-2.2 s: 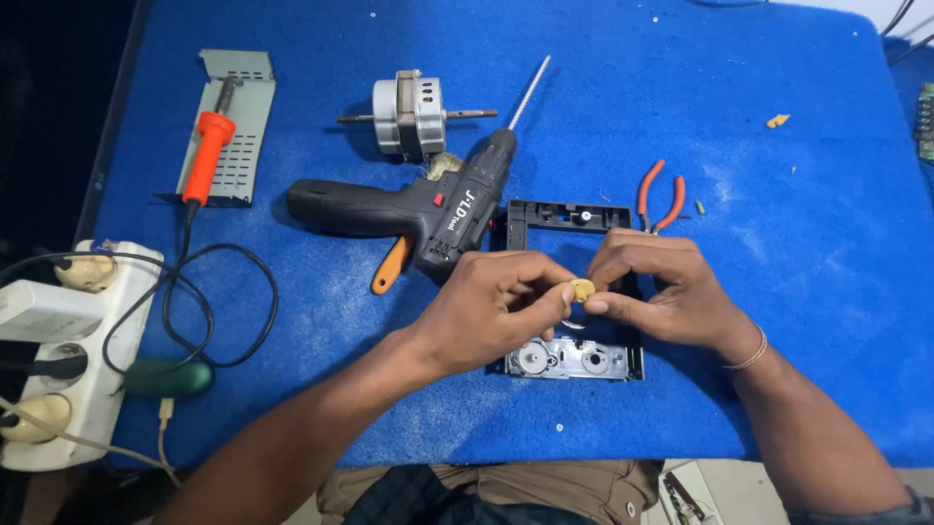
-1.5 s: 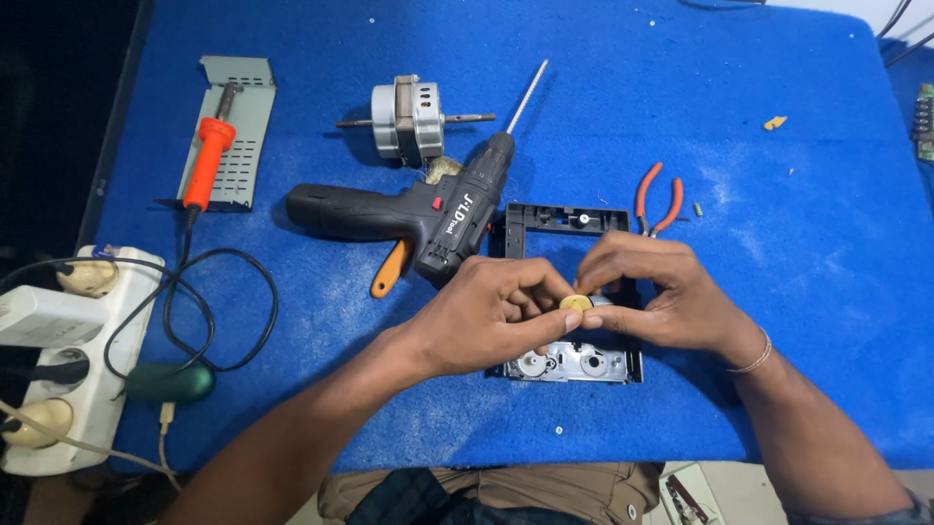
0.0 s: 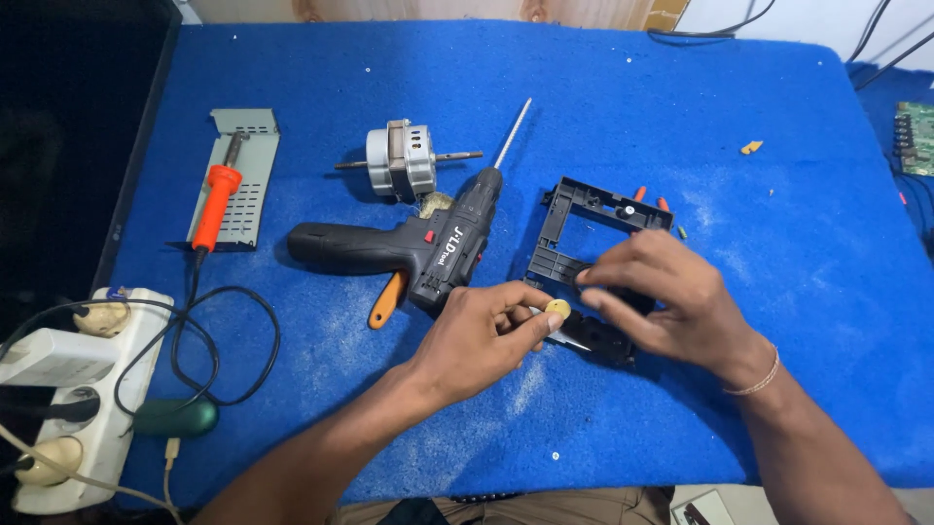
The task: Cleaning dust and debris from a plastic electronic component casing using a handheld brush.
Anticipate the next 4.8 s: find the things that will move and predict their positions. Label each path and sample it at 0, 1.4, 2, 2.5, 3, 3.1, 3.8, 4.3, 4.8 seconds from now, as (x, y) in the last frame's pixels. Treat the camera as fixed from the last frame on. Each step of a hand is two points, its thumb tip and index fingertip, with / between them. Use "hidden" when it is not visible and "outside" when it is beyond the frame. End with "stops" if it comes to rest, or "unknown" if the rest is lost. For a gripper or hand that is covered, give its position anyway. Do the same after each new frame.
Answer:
small yellow plastic gear: (558, 309) (561, 320) stops
left hand: (550, 322)/(557, 313) (538, 318)/(551, 310) (538, 325)/(547, 318) (546, 331)/(545, 322) (552, 337)/(547, 325) (554, 334)/(550, 323) (548, 327)/(526, 333) (544, 330)/(535, 327) (546, 328)/(540, 322)
right hand: (581, 294)/(578, 282) (565, 329)/(549, 309) (565, 335)/(548, 313) (568, 331)/(550, 307) (562, 323)/(553, 314) (562, 323)/(556, 315) (560, 324)/(558, 318) (564, 328)/(557, 314) (572, 328)/(556, 317)

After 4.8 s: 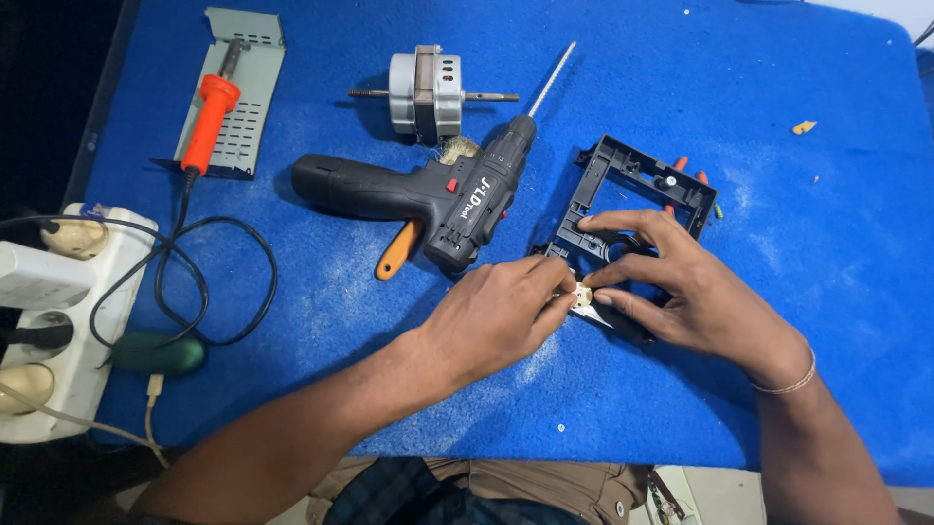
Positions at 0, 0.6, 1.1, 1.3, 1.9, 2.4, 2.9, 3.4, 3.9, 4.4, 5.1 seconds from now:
black plastic component casing: (626, 239) (628, 240) (629, 239) (628, 240) (632, 245) (636, 254) (638, 253) (640, 253) (657, 247) (638, 244) (625, 241)
orange-handled brush: (406, 238) (406, 238) (406, 238) (406, 238) (406, 238) (407, 249) (408, 237) (297, 322) (669, 276) (699, 272) (733, 253)
left hand: (569, 299)/(562, 292) (566, 298)/(565, 296) (573, 306)/(570, 291) (574, 307)/(576, 292) (533, 296)/(524, 286) (410, 270)/(383, 262) (382, 270)/(382, 297) (235, 388)/(265, 411) (684, 286)/(624, 299) (588, 305)/(576, 285) (582, 296)/(569, 284)
right hand: (601, 303)/(583, 289) (601, 308)/(597, 294) (595, 312)/(584, 289) (591, 314)/(586, 285) (616, 271)/(603, 261) (626, 248)/(621, 246) (599, 273)/(603, 238) (607, 280)/(605, 237) (639, 320)/(639, 275) (640, 285)/(650, 285) (665, 269)/(682, 266)

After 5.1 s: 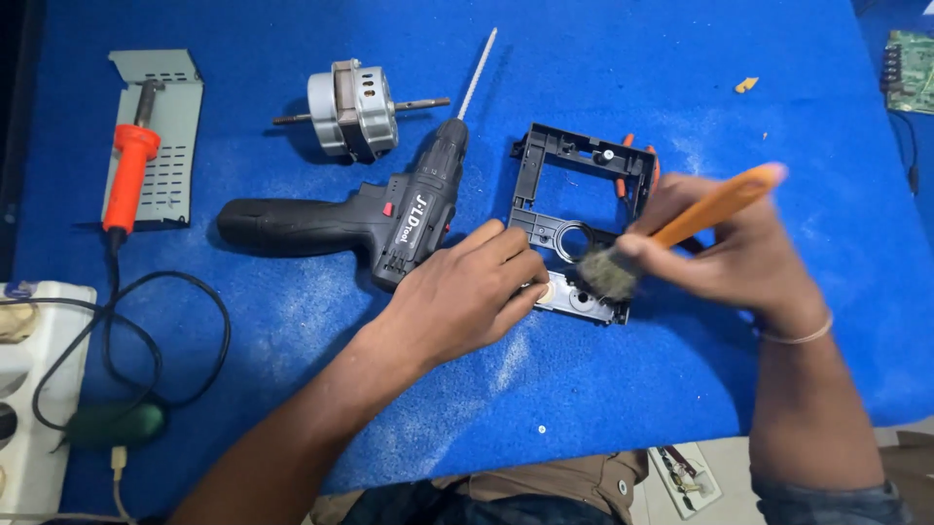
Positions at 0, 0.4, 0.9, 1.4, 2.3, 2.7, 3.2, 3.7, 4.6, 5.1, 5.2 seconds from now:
black plastic component casing: (578, 227) (577, 227) (576, 227) (567, 212) stops
orange-handled brush: (680, 227) (737, 185) (692, 206) (663, 239) (615, 261) (609, 257) (605, 275) (607, 269) (662, 227) (689, 210) (686, 206)
left hand: (543, 288)/(529, 279) (538, 289)/(527, 280) (538, 291)/(524, 283) (536, 282)/(523, 280) (481, 232)/(519, 197) (489, 238)/(519, 206) (484, 241)/(522, 215) (482, 243)/(522, 215) (520, 253)/(522, 221) (538, 274)/(531, 224) (539, 277)/(531, 223)
right hand: (619, 251)/(635, 246) (689, 202)/(691, 177) (634, 234)/(630, 219) (605, 252)/(607, 240) (564, 273)/(563, 254) (567, 274)/(560, 251) (573, 277)/(553, 268) (556, 288)/(546, 267) (605, 246)/(611, 229) (642, 218)/(640, 224) (651, 224)/(645, 225)

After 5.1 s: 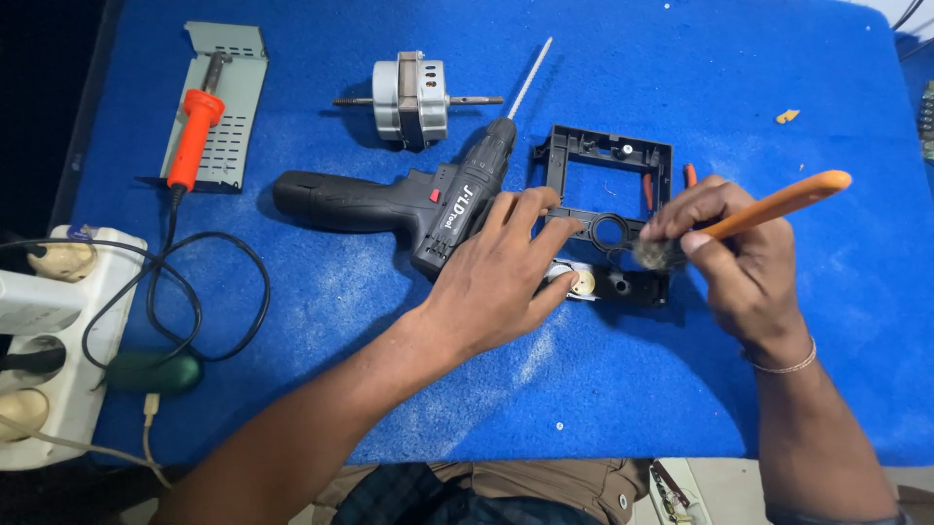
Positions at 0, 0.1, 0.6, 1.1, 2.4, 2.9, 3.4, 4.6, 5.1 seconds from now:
orange-handled brush: (733, 223) (729, 220) (635, 257) (611, 285) (606, 273) stops
left hand: (574, 274)/(572, 225) (574, 277)/(573, 224) (574, 281)/(565, 265) stops
right hand: (684, 227)/(680, 234) (691, 235)/(684, 236) (631, 272)/(609, 254) (622, 298)/(596, 270) (612, 291)/(612, 284) (614, 292)/(619, 290) (615, 294)/(600, 279) (614, 295)/(612, 290) (613, 296)/(611, 288)

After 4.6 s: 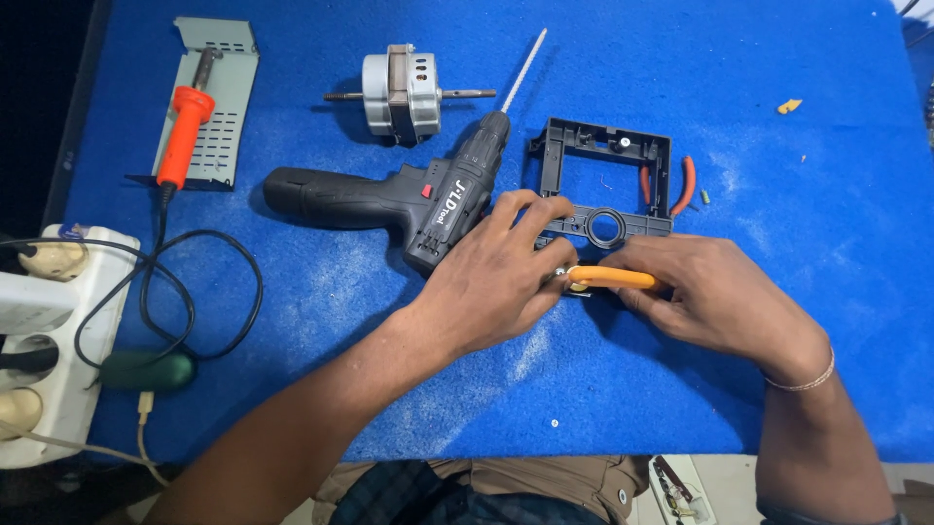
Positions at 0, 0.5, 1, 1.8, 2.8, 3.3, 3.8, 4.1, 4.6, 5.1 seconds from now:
orange-handled brush: (603, 276) (602, 273) (604, 273) (603, 272) (654, 234) (693, 239) (682, 241) (702, 249) (708, 243) (696, 261)
right hand: (610, 291)/(608, 286) (609, 292)/(607, 284) (613, 291)/(598, 279) (611, 291)/(587, 252) (635, 259)/(616, 257) (667, 243)/(636, 231) (632, 252)/(632, 244) (654, 238)/(652, 242) (663, 239)/(655, 244) (646, 277)/(634, 262)

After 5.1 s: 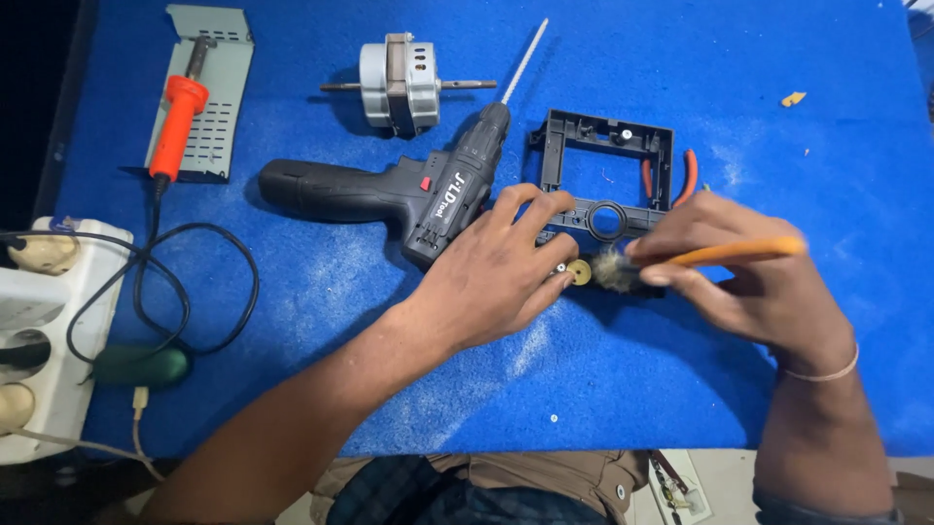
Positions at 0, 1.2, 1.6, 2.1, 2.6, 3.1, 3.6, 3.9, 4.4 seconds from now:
orange-handled brush: (698, 257) (730, 218) (733, 207) (739, 205) (759, 185) (697, 214) (683, 225) (668, 230) (688, 241)
left hand: (567, 275)/(560, 253) (570, 272)/(558, 254) (568, 278)/(558, 255) (568, 276)/(557, 254) (568, 278)/(560, 252) (570, 275)/(565, 228) (577, 273)/(576, 180) (573, 270)/(569, 165) (566, 273)/(575, 172)
right hand: (647, 272)/(635, 257) (691, 221)/(678, 212) (678, 196)/(687, 198) (687, 191)/(682, 191) (705, 165)/(707, 163) (641, 213)/(649, 189) (633, 226)/(633, 208) (612, 234)/(614, 208) (635, 239)/(639, 218)

